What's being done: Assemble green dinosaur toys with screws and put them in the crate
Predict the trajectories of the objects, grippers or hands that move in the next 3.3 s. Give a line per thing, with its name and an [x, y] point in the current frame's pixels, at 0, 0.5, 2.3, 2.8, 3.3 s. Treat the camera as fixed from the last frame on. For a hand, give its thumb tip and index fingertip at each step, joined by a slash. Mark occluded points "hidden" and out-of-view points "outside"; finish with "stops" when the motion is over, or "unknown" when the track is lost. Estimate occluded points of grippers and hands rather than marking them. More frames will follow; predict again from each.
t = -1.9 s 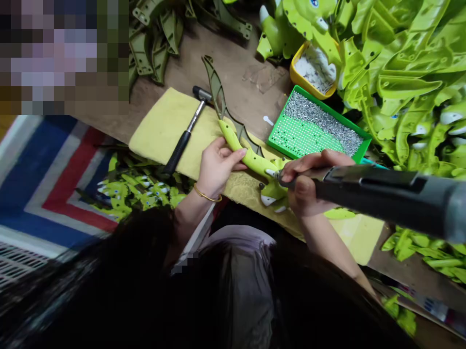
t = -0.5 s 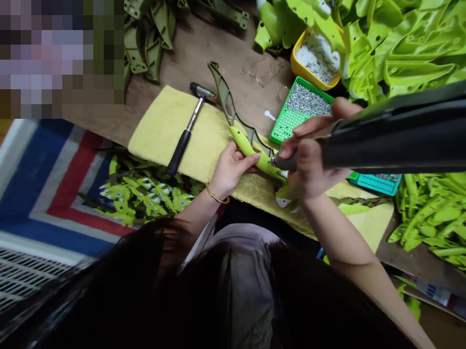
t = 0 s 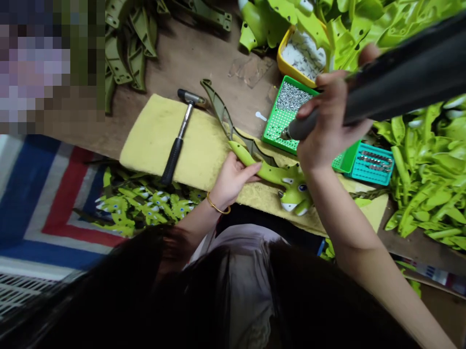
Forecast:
assembled green dinosaur toy: [277, 176] [275, 176] [254, 190] [112, 139] [159, 115]
grey electric screwdriver: [386, 87] [361, 78] hidden hidden hidden
left hand: [264, 162]/[249, 153] [253, 150]/[240, 145] [236, 188]/[243, 175] [140, 187]/[110, 166] [167, 161]/[162, 152]
right hand: [337, 93]/[364, 55] [294, 95]/[288, 94] outside unknown

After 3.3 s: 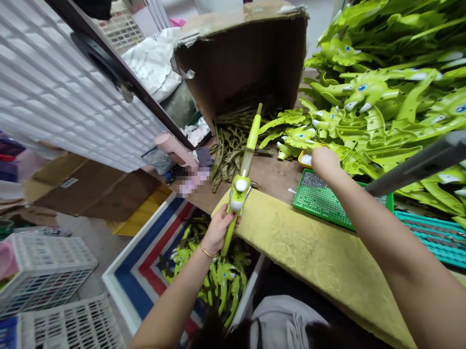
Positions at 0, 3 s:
assembled green dinosaur toy: [240, 192] [224, 250]
left hand: [239, 210]/[236, 208] [223, 265]/[215, 254]
right hand: [315, 157]/[314, 158] [271, 226]/[265, 211]

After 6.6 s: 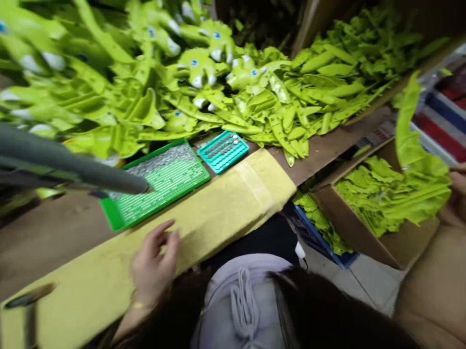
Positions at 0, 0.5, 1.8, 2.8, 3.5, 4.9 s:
green dinosaur lower shell half: [419, 165] [196, 204] [204, 210] [199, 212] [204, 215] [206, 203]
small metal insert: hidden hidden hidden hidden [201, 206] [215, 191]
left hand: [188, 229]/[186, 220] [182, 219]/[185, 215] [197, 206]/[198, 202] [192, 207]/[194, 206] [198, 209]/[199, 207] [142, 216]/[167, 197]
right hand: [418, 168]/[430, 174] [226, 153]/[224, 151] [204, 203]/[202, 202] [205, 205]/[196, 201] [212, 206]/[206, 203] [231, 200]/[232, 195]

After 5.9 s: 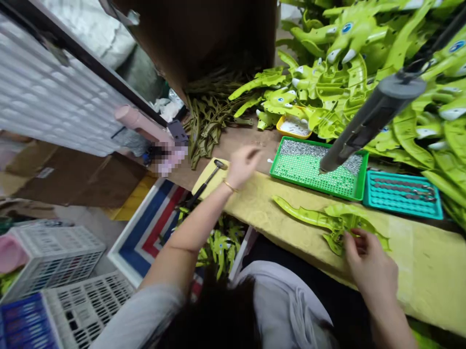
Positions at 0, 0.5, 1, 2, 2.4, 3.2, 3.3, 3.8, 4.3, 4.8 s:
green dinosaur lower shell half: [336, 225] [338, 223] [337, 217] [333, 219] [332, 219] [335, 218] [330, 215] [349, 221] [340, 219] [338, 214]
olive green spine strip: hidden [194, 126] [220, 144] [284, 191] [284, 190] [293, 197] [288, 192] [299, 197] [290, 195] [284, 194]
small metal insert: hidden hidden hidden hidden hidden hidden hidden [346, 232] [333, 226] [334, 219]
left hand: [264, 153]/[264, 150] [203, 125]/[195, 122] unknown
right hand: [345, 234]/[350, 234] [344, 234]/[347, 236] [338, 240]/[331, 232] [341, 221]/[337, 210] [339, 221]/[335, 212] [340, 223]/[339, 213] [338, 223]/[336, 213] [344, 235]/[348, 221] [339, 233]/[335, 230] [336, 234]/[334, 230]

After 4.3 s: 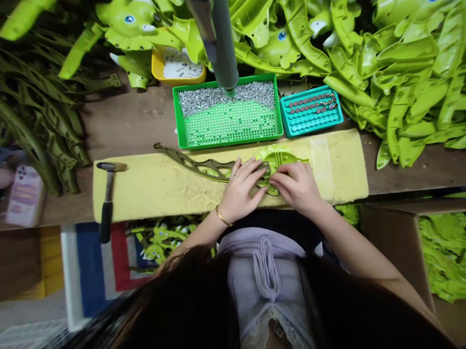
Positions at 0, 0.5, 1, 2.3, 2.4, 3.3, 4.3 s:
olive green spine strip: [210, 168] [203, 169] [202, 168] [209, 169] [210, 169] [203, 170] [200, 170]
small metal insert: [267, 176] [265, 169] [265, 169] [276, 178] [276, 179] hidden [267, 178]
left hand: [267, 187]/[270, 172] [266, 188]/[267, 174] [265, 188]/[266, 177] [273, 183]/[268, 184] [273, 180]/[268, 183] [269, 176]/[265, 181] [263, 182]/[264, 180]
right hand: [272, 181]/[270, 178] [271, 182]/[269, 179] [269, 183]/[268, 180] [287, 183]/[281, 178] [285, 183]/[282, 180] [276, 187]/[274, 186] [274, 185]/[268, 174]

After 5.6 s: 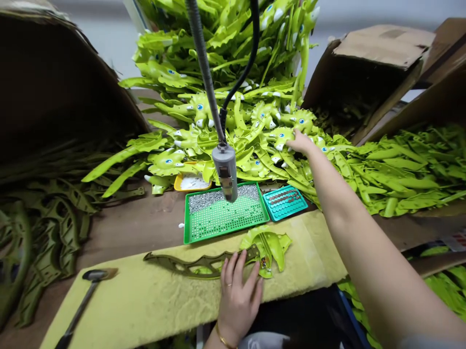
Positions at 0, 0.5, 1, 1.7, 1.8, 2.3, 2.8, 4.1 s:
green dinosaur lower shell half: [262, 249] [263, 249] [266, 249] [259, 272] [259, 272] [259, 272] [258, 271] [295, 258]
olive green spine strip: [202, 265] [204, 269] [207, 272] [200, 273] [200, 273] [200, 273] [203, 270] [261, 275]
green dinosaur upper shell half with blue eye: [280, 141] [314, 130] [363, 188] [255, 251] [255, 252] [255, 253] [254, 253] [291, 247]
left hand: [259, 278]/[261, 265] [265, 272]/[262, 266] [262, 279]/[263, 265] [220, 297]/[219, 294] [216, 298]/[216, 293] [215, 294]/[215, 289] [216, 276]/[218, 280] [252, 268]/[253, 250]
right hand: [286, 145]/[293, 131] [322, 129]/[333, 132] [367, 203]/[350, 183] [280, 259]/[269, 235] [280, 260]/[268, 236] [279, 261]/[266, 236] [279, 260]/[266, 235] [301, 253]/[294, 240]

